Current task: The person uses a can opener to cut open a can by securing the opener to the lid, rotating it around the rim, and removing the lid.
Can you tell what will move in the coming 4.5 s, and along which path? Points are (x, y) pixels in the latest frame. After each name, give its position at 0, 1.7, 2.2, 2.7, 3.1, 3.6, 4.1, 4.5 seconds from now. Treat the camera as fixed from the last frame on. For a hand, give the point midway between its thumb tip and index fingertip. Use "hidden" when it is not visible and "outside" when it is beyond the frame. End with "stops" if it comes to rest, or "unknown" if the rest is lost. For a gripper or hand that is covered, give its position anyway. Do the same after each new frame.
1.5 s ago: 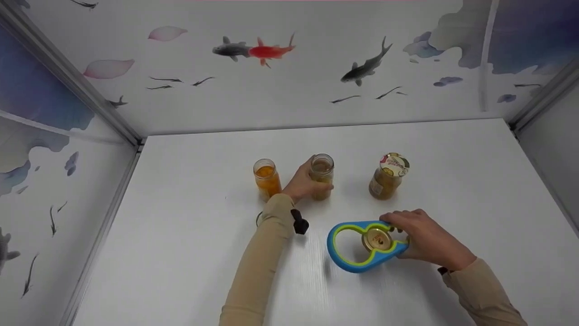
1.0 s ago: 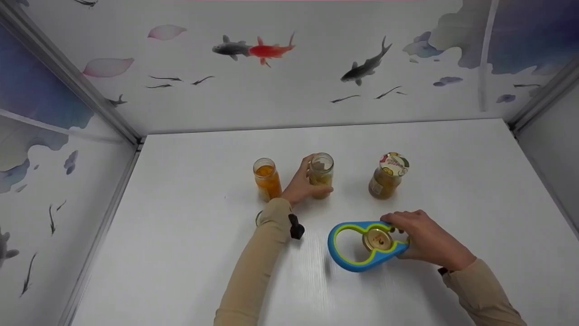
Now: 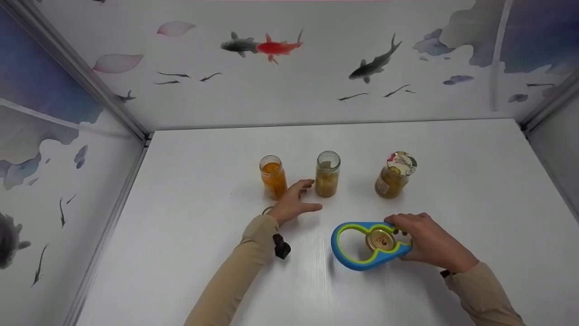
blue and green jar opener: (373, 244) (357, 238) (355, 234) (354, 232) (357, 230) (362, 229) (369, 228) (371, 229)
gold metal lid: (381, 240) (365, 233) (362, 231) (360, 229) (355, 230) (349, 228) (340, 222) (334, 221)
right hand: (391, 242) (373, 234) (372, 232) (371, 231) (374, 230) (382, 230) (389, 232) (391, 233)

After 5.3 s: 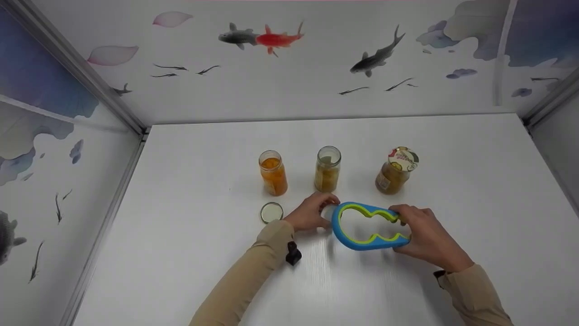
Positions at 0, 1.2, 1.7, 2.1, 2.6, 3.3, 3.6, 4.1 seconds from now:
blue and green jar opener: (374, 226) (378, 231) (384, 232) (389, 230) (395, 228) stops
left hand: (340, 215) (341, 214) (356, 212) (369, 205) (378, 187) (393, 175) (401, 172) (403, 174)
right hand: (392, 231) (397, 236) (403, 237) (408, 236) (414, 235) stops

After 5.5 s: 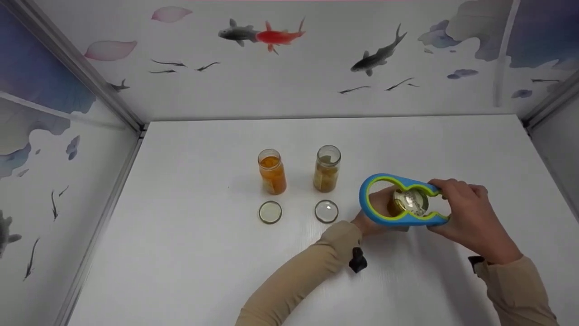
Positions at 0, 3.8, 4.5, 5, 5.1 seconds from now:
blue and green jar opener: (407, 201) (416, 235) (422, 239) stops
wide glass jar of amber fruit: hidden hidden (386, 207) (383, 189) (384, 186)
white patterned metal lid: (411, 200) (425, 232) (429, 237) stops
right hand: (432, 205) (432, 229) (437, 235) stops

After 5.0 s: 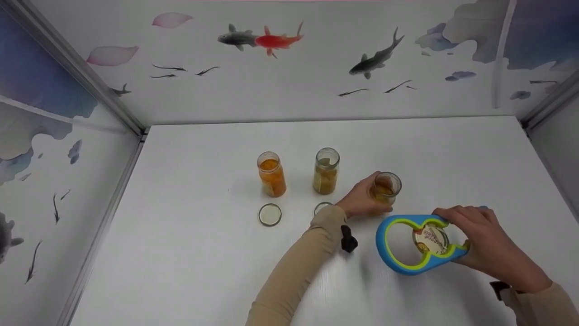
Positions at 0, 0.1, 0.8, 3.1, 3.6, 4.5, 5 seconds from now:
blue and green jar opener: (423, 242) (424, 243) (426, 244) (393, 245) (394, 244) (405, 248) (412, 248)
wide glass jar of amber fruit: (383, 191) (383, 188) (385, 177) stops
white patterned metal lid: (431, 239) (430, 240) (434, 242) (401, 242) (401, 244) (398, 246) (384, 219)
left hand: (393, 192) (393, 188) (394, 176) unknown
right hand: (438, 238) (438, 238) (441, 241) (408, 242) (408, 244) (418, 249) (426, 251)

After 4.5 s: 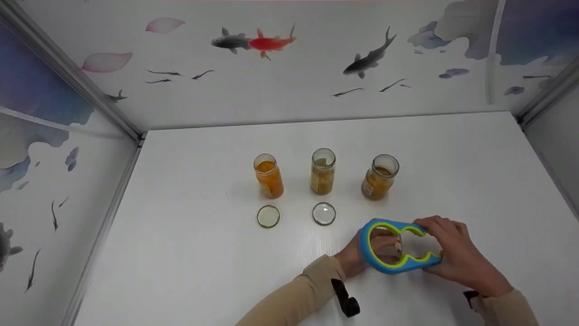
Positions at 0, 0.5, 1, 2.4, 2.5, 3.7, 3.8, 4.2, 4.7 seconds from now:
blue and green jar opener: (404, 246) (410, 246) (414, 245) (430, 233) (429, 233) (432, 206) (429, 204) (424, 204) hidden
white patterned metal lid: (396, 244) (381, 218) (382, 214) hidden hidden (380, 218) stops
left hand: (399, 231) (393, 216) (396, 209) (393, 218) (391, 219) (358, 228) (356, 229) (352, 230) unknown
right hand: (416, 247) (423, 249) (430, 248) (446, 242) (447, 242) (453, 227) (451, 224) (444, 222) unknown

